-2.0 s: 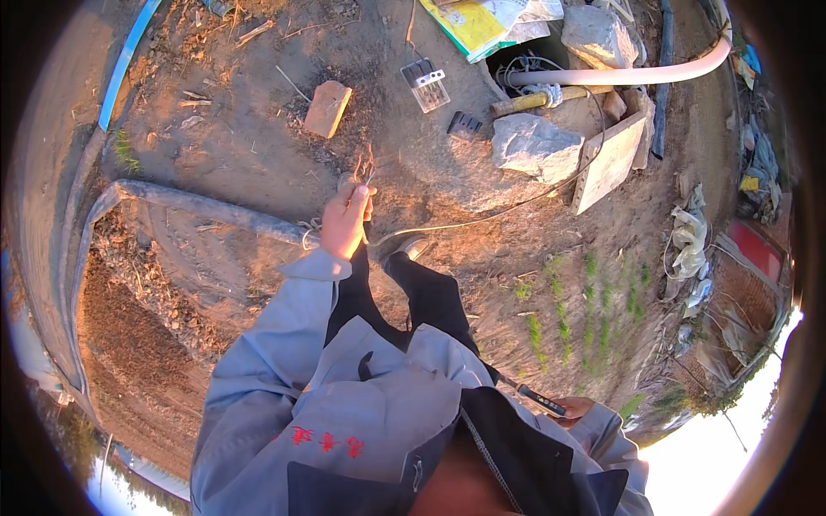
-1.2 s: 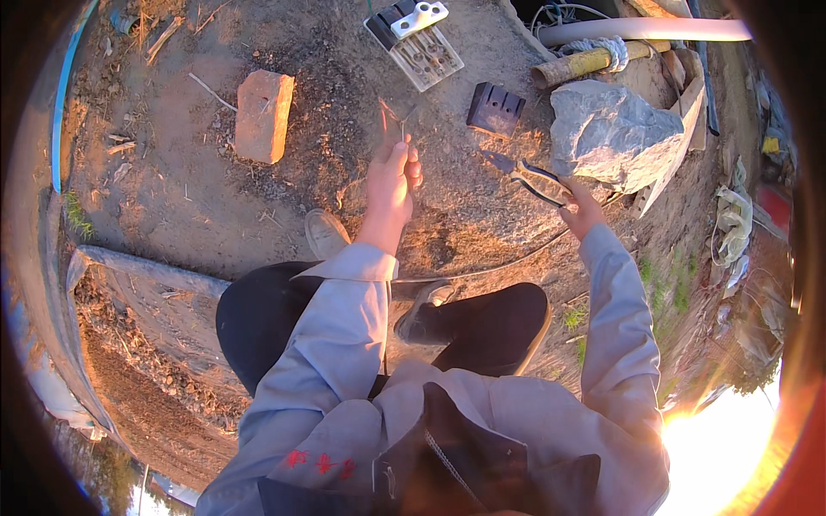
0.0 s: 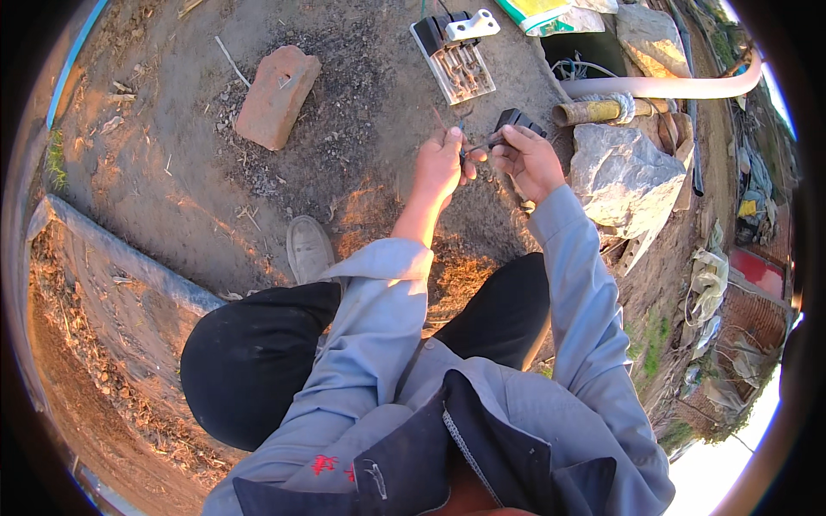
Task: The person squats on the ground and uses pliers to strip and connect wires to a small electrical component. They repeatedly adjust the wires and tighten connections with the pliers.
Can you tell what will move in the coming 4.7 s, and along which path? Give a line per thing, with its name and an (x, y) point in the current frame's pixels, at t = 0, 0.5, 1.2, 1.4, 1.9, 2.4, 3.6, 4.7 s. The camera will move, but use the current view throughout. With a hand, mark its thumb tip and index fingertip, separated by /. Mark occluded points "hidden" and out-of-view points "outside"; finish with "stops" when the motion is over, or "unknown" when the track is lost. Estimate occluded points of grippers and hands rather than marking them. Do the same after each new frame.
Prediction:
electrical cable with stripped wire ends: (465, 147) (510, 136) (536, 132) (525, 121) (518, 68) (560, 201) (551, 192) (552, 195)
left hand: (458, 128)/(466, 141) (509, 140)/(513, 152) (533, 133)/(534, 151) (525, 112)/(523, 132) (517, 68)/(518, 85) (557, 198)/(550, 199) (555, 184)/(548, 190) (557, 191)/(551, 196)
right hand: (503, 131)/(498, 131) (522, 132)/(524, 138) (556, 110)/(561, 109) (541, 88)/(546, 88) (580, 131)/(581, 134) (591, 186)/(588, 165) (584, 161)/(574, 165) (584, 163)/(576, 161)

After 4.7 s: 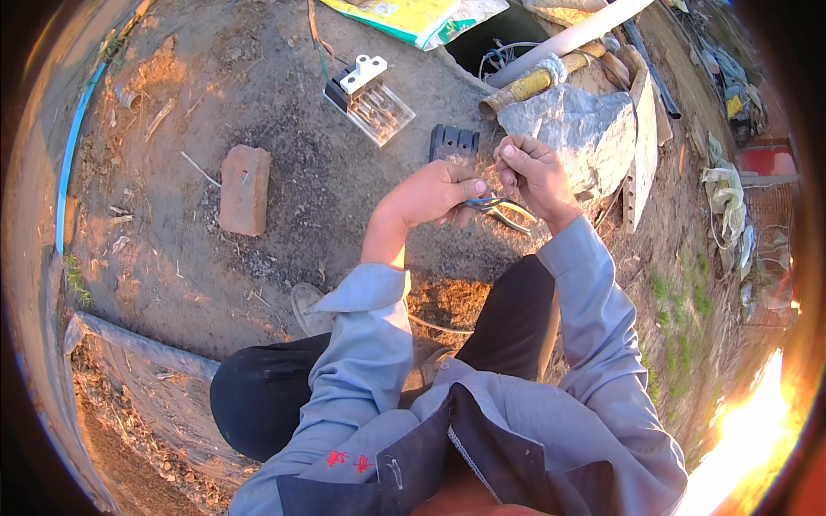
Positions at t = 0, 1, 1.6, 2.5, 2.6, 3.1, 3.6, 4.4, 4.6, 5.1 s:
electrical cable with stripped wire ends: (488, 191) (483, 159) (486, 164) (495, 164) (497, 165) (487, 155) (464, 155) (486, 156) (485, 151) (459, 145)
left hand: (487, 186)/(490, 192) (476, 156)/(474, 158) (479, 154)/(482, 159) (490, 160)/(490, 165) (493, 159)/(493, 164) (483, 155)/(481, 159) (462, 143)/(461, 146) (480, 144)/(481, 154) (484, 148)/(485, 154) (455, 144)/(454, 145)
right hand: (505, 147)/(498, 148) (510, 143)/(503, 128) (511, 139)/(497, 142) (515, 138)/(503, 143) (509, 144)/(503, 151) (523, 148)/(514, 148) (513, 194)/(508, 182) (528, 166)/(524, 162) (533, 145)/(530, 142) (479, 114)/(476, 92)

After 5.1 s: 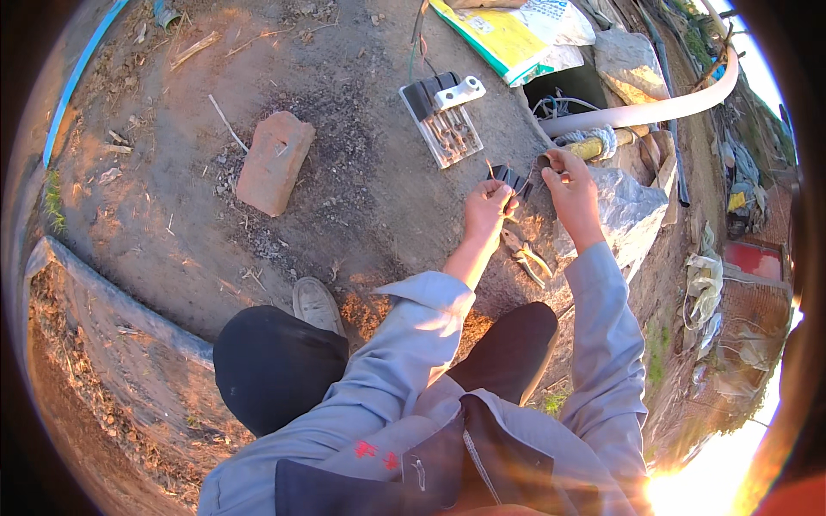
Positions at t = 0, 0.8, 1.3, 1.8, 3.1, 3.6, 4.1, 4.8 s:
electrical cable with stripped wire ends: (515, 191) (493, 187) (488, 186) (486, 188) (477, 179) stops
left hand: (509, 187)/(506, 186) (494, 189)/(494, 191) (492, 188)/(494, 189) (477, 180)/(485, 188) (472, 172)/(476, 181) (470, 172)/(476, 178) (470, 177)/(473, 181) (473, 170)/(479, 180)
right hand: (547, 173)/(552, 150) (469, 151)/(475, 151) (473, 153)/(473, 150) (475, 150)/(474, 146) (465, 146)/(467, 138) (470, 146)/(465, 140) (474, 151)/(471, 145) (469, 163)/(473, 161)

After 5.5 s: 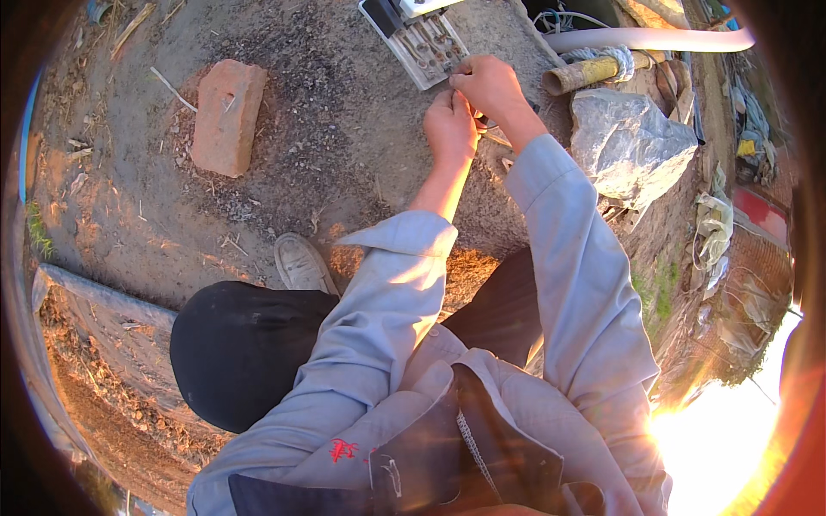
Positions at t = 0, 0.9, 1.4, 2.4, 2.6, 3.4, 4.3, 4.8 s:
electrical cable with stripped wire ends: (474, 108) (464, 95) (459, 89) (462, 92) (461, 90) (468, 87) (463, 91) (463, 93)
left hand: (459, 87)/(472, 101) (463, 82)/(471, 90) (456, 80)/(464, 85) (461, 83)/(471, 90) (465, 83)/(474, 92) (470, 84)/(475, 87) (467, 86)/(473, 92) (463, 84)/(469, 92)
right hand: (453, 79)/(458, 75) (458, 79)/(462, 80) (454, 74)/(461, 72) (463, 69)/(461, 60) (464, 67)/(464, 61) (466, 67)/(470, 64) (459, 69)/(465, 67) (463, 76)/(464, 72)

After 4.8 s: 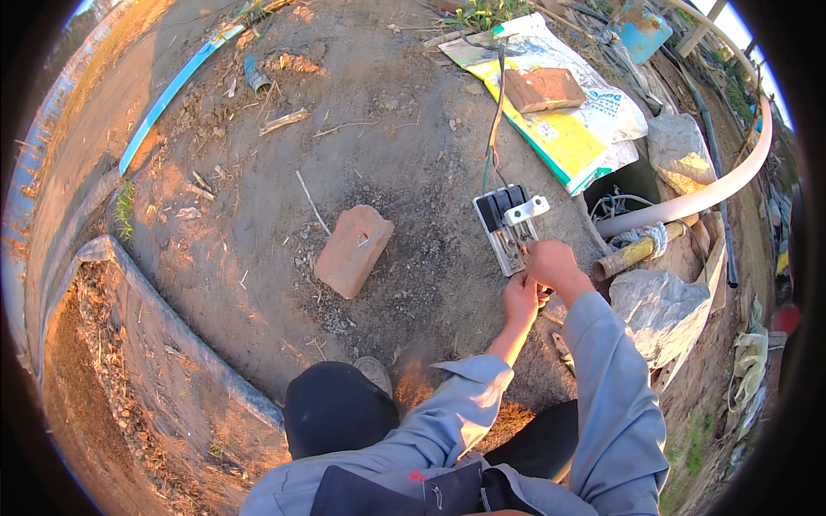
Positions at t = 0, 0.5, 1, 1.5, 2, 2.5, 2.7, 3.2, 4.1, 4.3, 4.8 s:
right hand: (534, 264)/(536, 260) (533, 265)/(534, 261) (533, 260)/(538, 257) (532, 264)/(536, 256) (535, 252)/(541, 251) (538, 255)/(543, 252) (538, 254)/(541, 251) (537, 252)/(541, 251) (547, 243)/(557, 236) (577, 309)/(586, 306) (573, 379)/(585, 356)

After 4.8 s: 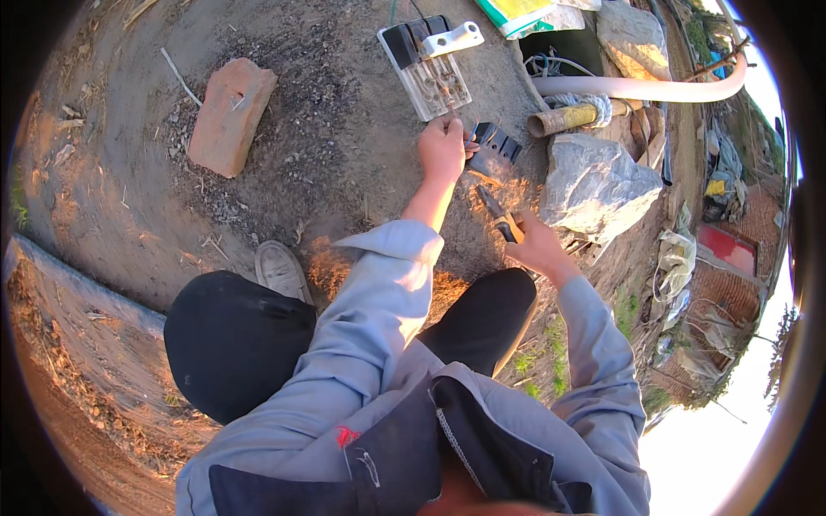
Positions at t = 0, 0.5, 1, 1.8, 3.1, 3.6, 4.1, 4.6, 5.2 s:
pliers with yellow and black handles: (501, 215) (514, 188) (528, 147) (523, 110) (544, 179) (522, 121) (501, 100) (492, 93) (498, 114)
right hand: (509, 246)/(520, 220) (535, 227)/(512, 200) (547, 183)/(546, 182) (563, 138)/(552, 119) (569, 189)/(539, 199) (554, 165)/(547, 149) (545, 118)/(543, 110) (536, 107)/(533, 104) (516, 102)/(521, 126)

